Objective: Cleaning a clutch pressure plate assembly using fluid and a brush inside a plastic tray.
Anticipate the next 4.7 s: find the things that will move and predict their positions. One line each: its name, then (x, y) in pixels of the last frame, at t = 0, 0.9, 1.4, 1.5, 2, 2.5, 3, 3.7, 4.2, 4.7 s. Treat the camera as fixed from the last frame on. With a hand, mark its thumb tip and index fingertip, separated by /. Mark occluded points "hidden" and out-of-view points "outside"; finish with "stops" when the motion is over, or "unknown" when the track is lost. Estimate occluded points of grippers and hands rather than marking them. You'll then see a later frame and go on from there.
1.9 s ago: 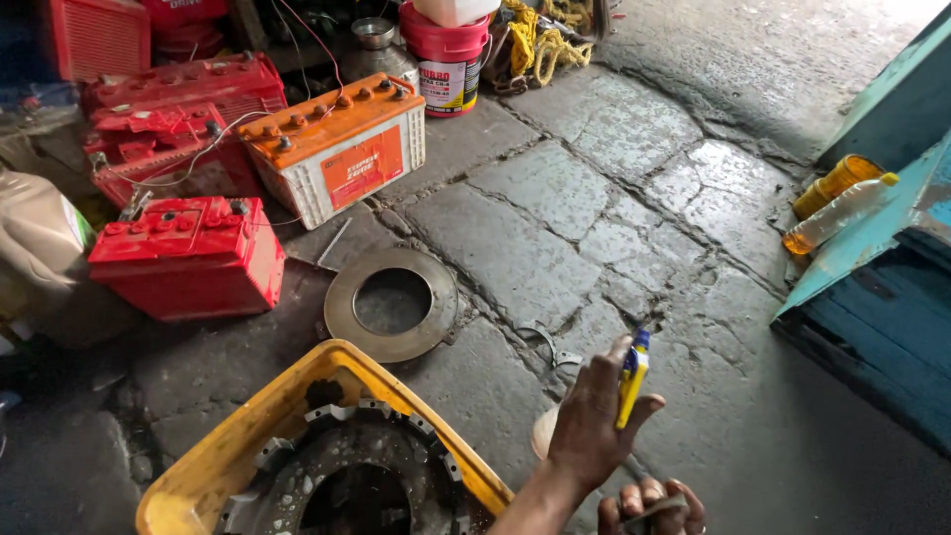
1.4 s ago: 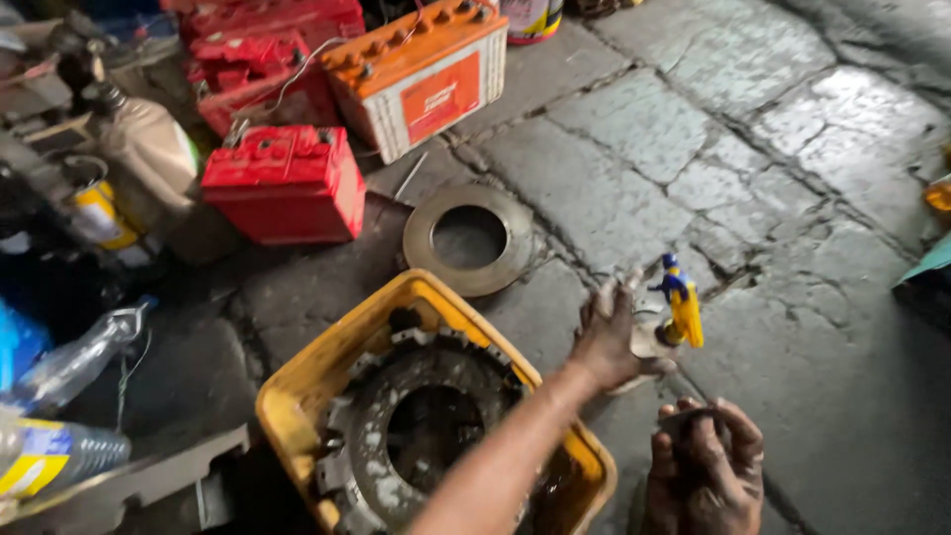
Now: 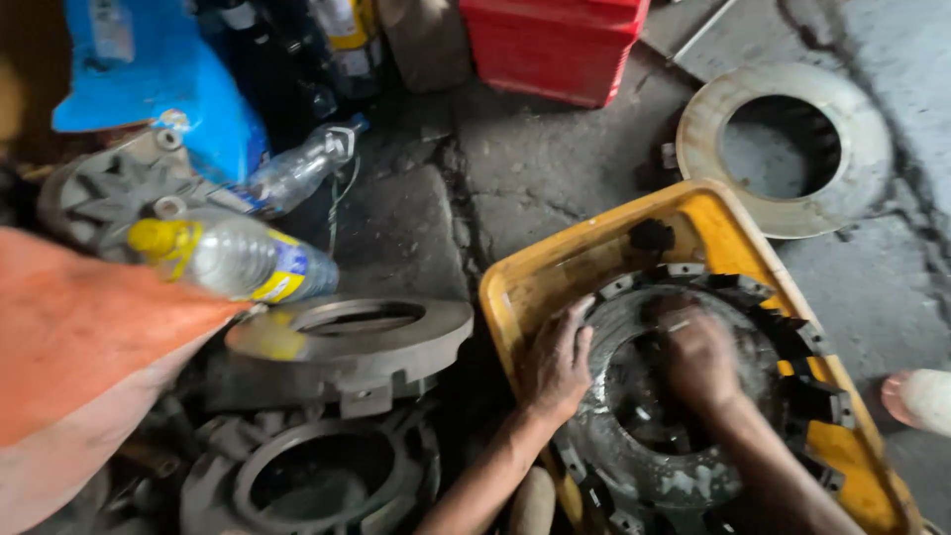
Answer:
small grey piece of sandpaper: (664, 309) (635, 310) (598, 352) (660, 295) (576, 394) (651, 312) (655, 299) (634, 330) (640, 331) (605, 353)
right hand: (649, 351)/(649, 334) (603, 367)/(598, 339) (625, 366)/(617, 339) (646, 351)/(641, 322) (614, 412)/(599, 388) (678, 327)/(670, 309) (650, 327)/(646, 292) (633, 345)/(626, 323) (655, 363)/(643, 342) (633, 378)/(623, 354)

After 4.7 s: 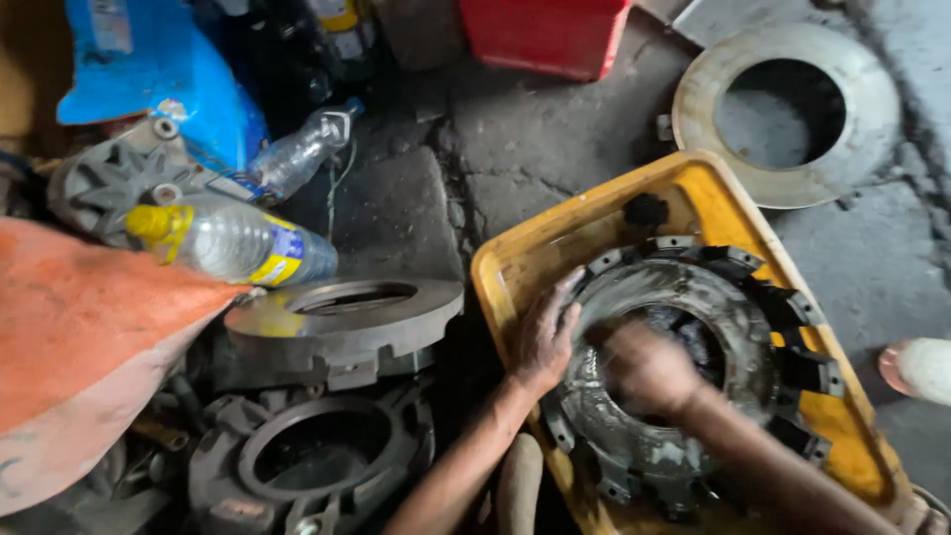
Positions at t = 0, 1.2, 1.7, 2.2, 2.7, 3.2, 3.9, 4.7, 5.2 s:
small grey piece of sandpaper: (600, 336) (619, 429) (644, 443) (683, 434) (722, 419) (749, 387) (761, 348) (708, 283) (726, 328)
right hand: (628, 361)/(618, 337) (645, 456)/(607, 436) (665, 467)/(631, 451) (698, 460)/(665, 446) (704, 463)/(677, 457) (742, 423)/(713, 408) (740, 378)/(751, 350) (710, 310)/(709, 299) (708, 347)/(721, 335)

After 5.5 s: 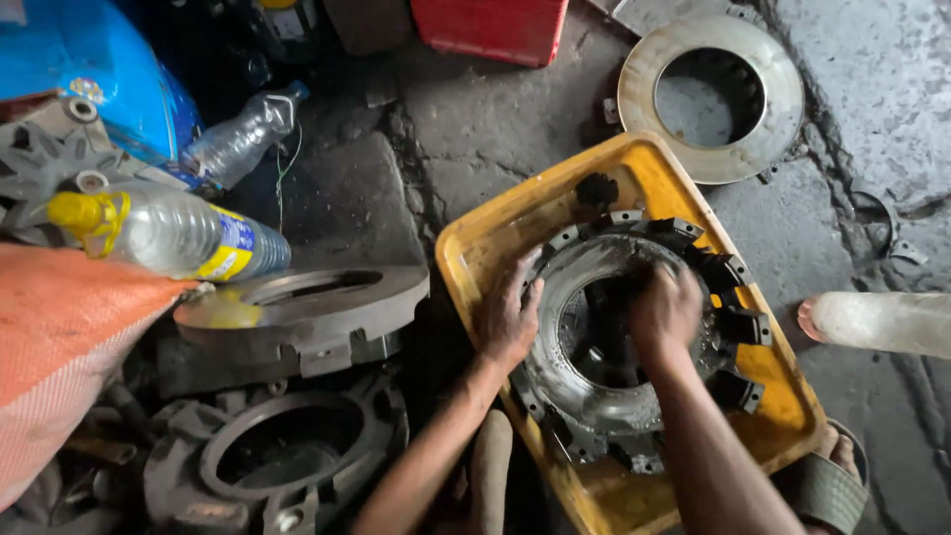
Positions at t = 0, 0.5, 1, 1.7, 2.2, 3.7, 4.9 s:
small grey piece of sandpaper: (649, 270) (619, 244) (653, 253) (682, 278) (676, 275) (657, 286) (654, 281)
right hand: (652, 297)/(659, 287) (624, 271)/(626, 258) (647, 283)/(658, 263) (681, 280)/(691, 262) (676, 291)/(682, 261) (661, 295)/(654, 274) (647, 304)/(646, 296)

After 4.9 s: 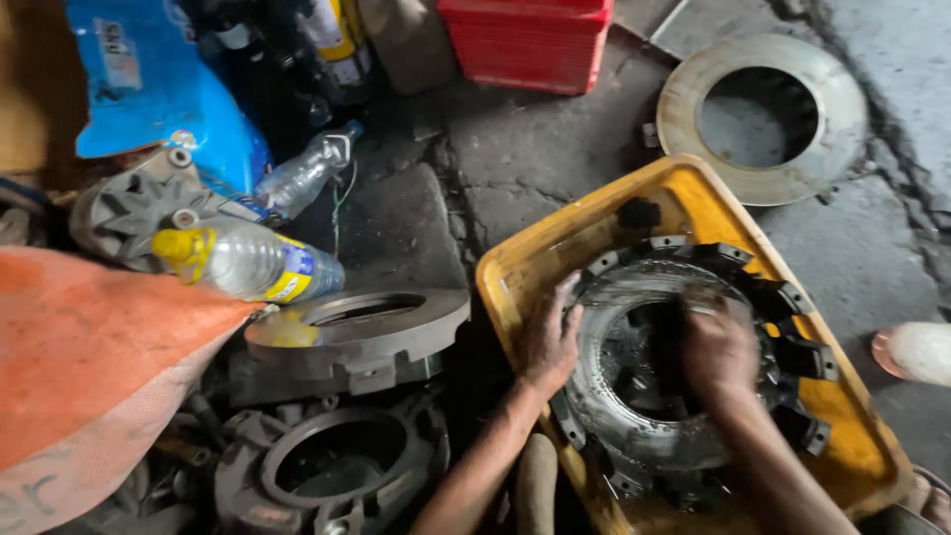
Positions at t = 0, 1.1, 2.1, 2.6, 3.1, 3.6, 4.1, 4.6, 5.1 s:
small grey piece of sandpaper: (698, 302) (732, 331) (738, 385) (725, 335) (679, 299) (656, 296) (706, 299) (683, 287) (636, 311)
right hand: (691, 326)/(690, 318) (726, 345)/(734, 323) (735, 381)/(736, 386) (724, 347)/(725, 343) (687, 310)/(684, 306) (663, 312)/(661, 303) (652, 322)/(641, 312) (653, 341)/(639, 328) (628, 349)/(617, 339)

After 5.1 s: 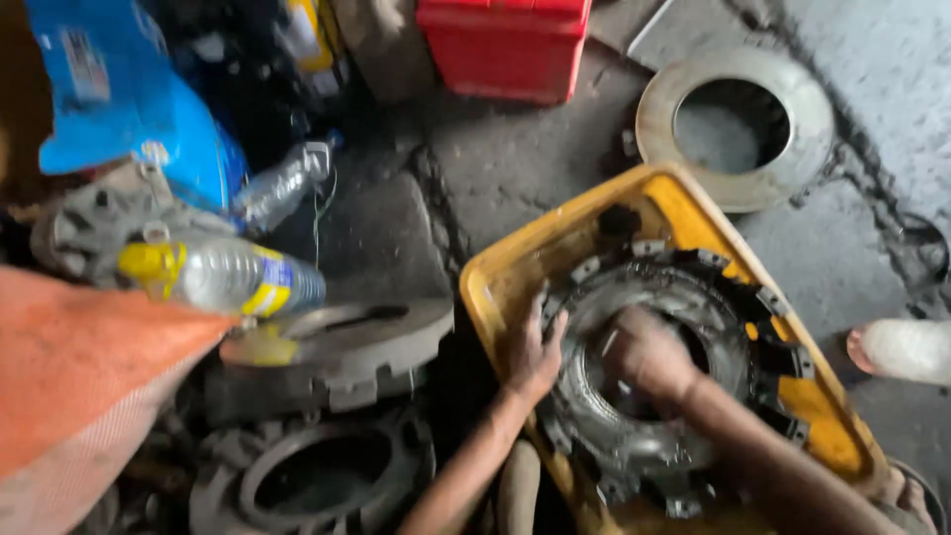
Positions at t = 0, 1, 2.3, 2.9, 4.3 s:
small grey piece of sandpaper: (621, 321) (593, 367) (608, 291) (585, 357) (599, 290)
right hand: (614, 359)/(604, 349) (616, 357)/(602, 337) (608, 357)/(590, 310) (602, 397)/(581, 363) (598, 336)/(589, 302)

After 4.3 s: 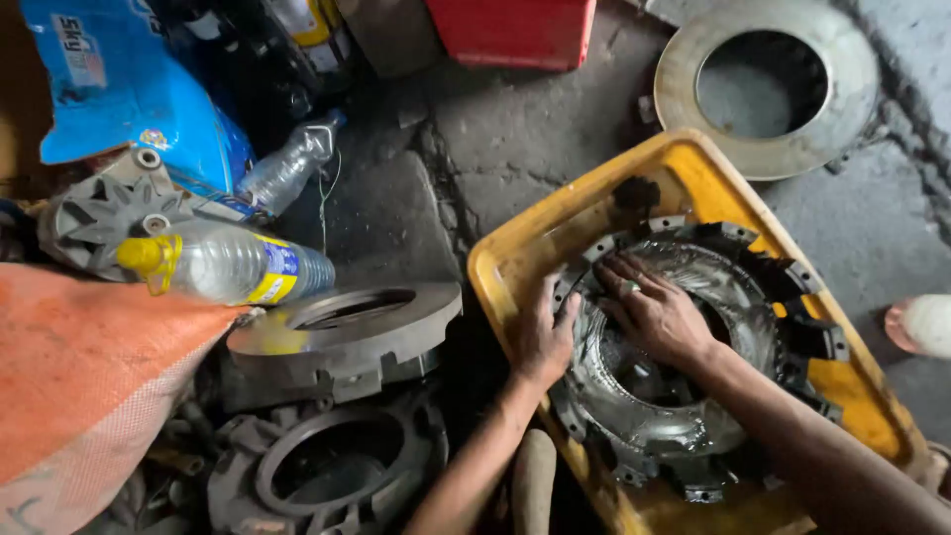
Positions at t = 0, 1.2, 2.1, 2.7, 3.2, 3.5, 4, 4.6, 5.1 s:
small grey piece of sandpaper: (608, 270) (648, 270) (689, 252) (589, 229) stops
black scrubbing wad: (635, 195) (635, 195) (635, 195) (636, 196) (692, 227) (711, 260) (598, 288) (588, 290) (586, 324)
left hand: (578, 300)/(563, 277) (573, 300)/(555, 275) (575, 298)/(559, 271) (573, 296)/(561, 266) (574, 295)/(563, 273) (579, 297)/(563, 273) (571, 293)/(560, 274) (556, 290)/(558, 275) (559, 288)/(558, 275)
right hand: (606, 319)/(596, 285) (644, 296)/(640, 276) (668, 250)/(678, 240) (643, 201)/(651, 187) (710, 225)/(716, 209) (703, 272)/(723, 261) (601, 294)/(611, 269) (578, 307)/(572, 287) (582, 347)/(567, 332)

